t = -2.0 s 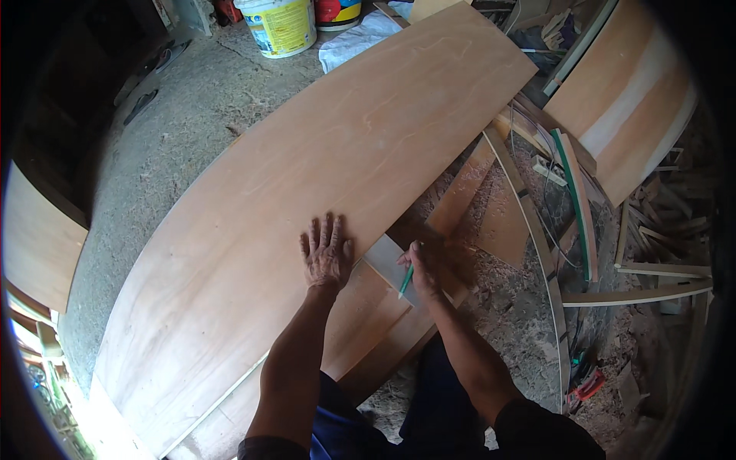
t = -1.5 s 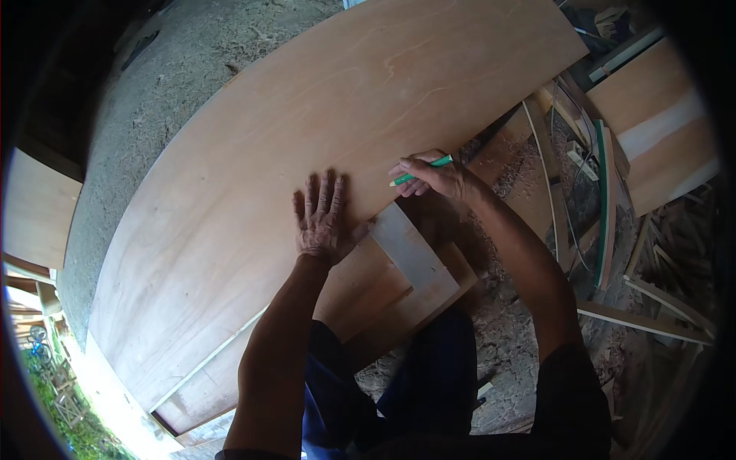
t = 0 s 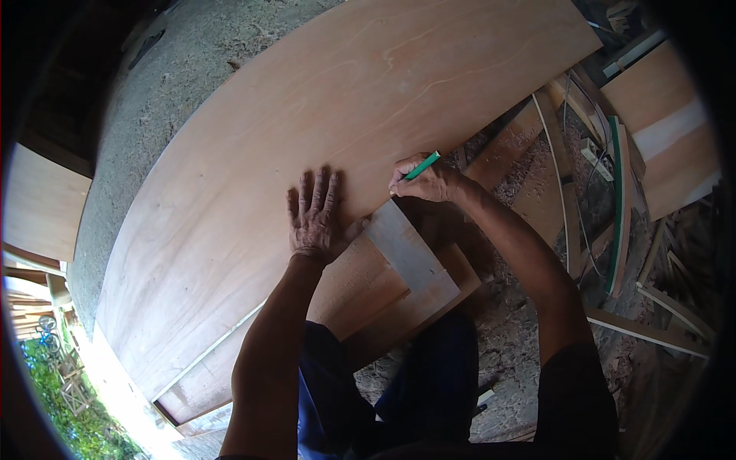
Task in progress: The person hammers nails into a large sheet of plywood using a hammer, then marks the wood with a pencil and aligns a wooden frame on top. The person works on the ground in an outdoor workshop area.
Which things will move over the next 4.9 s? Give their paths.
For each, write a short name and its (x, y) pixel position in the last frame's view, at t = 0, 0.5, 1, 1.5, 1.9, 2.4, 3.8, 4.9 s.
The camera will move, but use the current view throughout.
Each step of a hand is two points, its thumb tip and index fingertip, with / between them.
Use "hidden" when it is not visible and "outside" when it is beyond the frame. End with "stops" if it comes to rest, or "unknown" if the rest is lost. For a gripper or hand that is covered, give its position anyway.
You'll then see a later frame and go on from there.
long plywood sheet: (293, 155) (293, 155) (312, 123) (215, 196) (193, 224) (312, 163) (340, 109) (270, 218)
green carpenter pencil: (416, 170) (418, 171) (435, 151) (464, 118) (419, 178) (364, 250) hidden hidden
large wooden triangular set square: hidden hidden hidden hidden hidden outside outside (617, 343)
right hand: (394, 191)/(395, 189) (391, 185)/(400, 196) (419, 146)/(410, 152) (438, 111)/(430, 115) (417, 156)/(407, 163) (351, 259)/(347, 259) (445, 445)/(439, 446) (515, 392)/(519, 387)

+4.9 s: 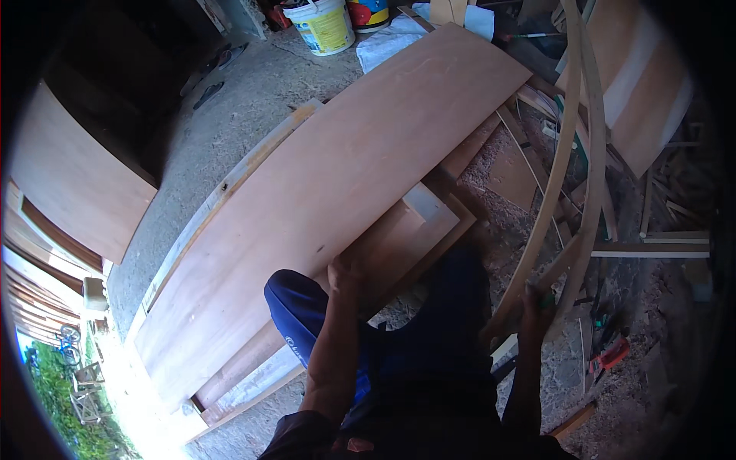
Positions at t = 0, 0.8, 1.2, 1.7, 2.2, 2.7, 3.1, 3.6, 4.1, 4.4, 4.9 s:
long plywood sheet: (328, 190) (341, 231) stops
green carpenter pencil: hidden (456, 238) (455, 264) (453, 288) (445, 285) (436, 294) (429, 291) (429, 295) (459, 276) (398, 230) (317, 177)
large wooden triangular set square: (569, 190) (445, 191) (353, 230) (349, 251) (348, 248) (350, 256) (345, 246) (343, 247) (342, 244) (333, 236) (333, 236)
left hand: (332, 251)/(340, 245) (348, 281)/(361, 281) (339, 263)/(325, 260) (382, 272)/(353, 258) (379, 294)/(384, 267) (370, 276)/(346, 260) (364, 262)/(343, 247) (362, 266)/(341, 249) (366, 263)/(346, 247) (367, 265)/(347, 249) (372, 273)/(354, 251)
right hand: (527, 290)/(530, 289) (437, 240)/(450, 240) (364, 280)/(375, 277) (440, 287)/(445, 288) (431, 289)/(435, 291) (425, 299)/(432, 303) (417, 295)/(424, 303) (417, 298)/(422, 307) (452, 274)/(455, 276) (392, 222)/(396, 226) (321, 178)/(318, 175)

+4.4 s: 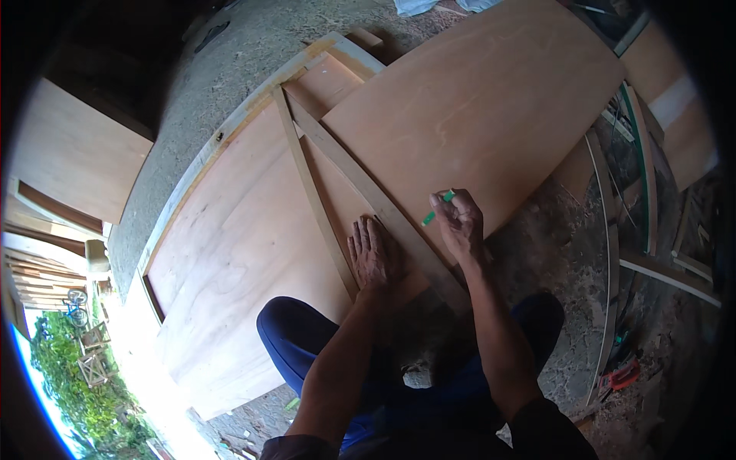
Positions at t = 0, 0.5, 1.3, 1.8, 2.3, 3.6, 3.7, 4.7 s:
green carpenter pencil: (437, 208) (342, 126) (379, 173) (455, 237) (466, 205) (506, 422) (506, 421) (479, 417)
large wooden triangular set square: (351, 207) (351, 207) (351, 207) (355, 192) (384, 160) (515, 365) (513, 364) (502, 354)
left hand: (391, 241)/(368, 219) (395, 251)/(376, 223) (392, 250)/(374, 222) (394, 242)/(376, 216) (418, 218)/(404, 190) (422, 261)/(425, 201) (420, 259)/(423, 199) (410, 260)/(419, 217)
right hand: (431, 197)/(435, 201) (340, 128)/(336, 123) (381, 172)/(379, 172) (453, 274)/(450, 251) (447, 250)/(455, 219) (490, 433)/(506, 429) (486, 431)/(503, 428) (483, 432)/(496, 448)

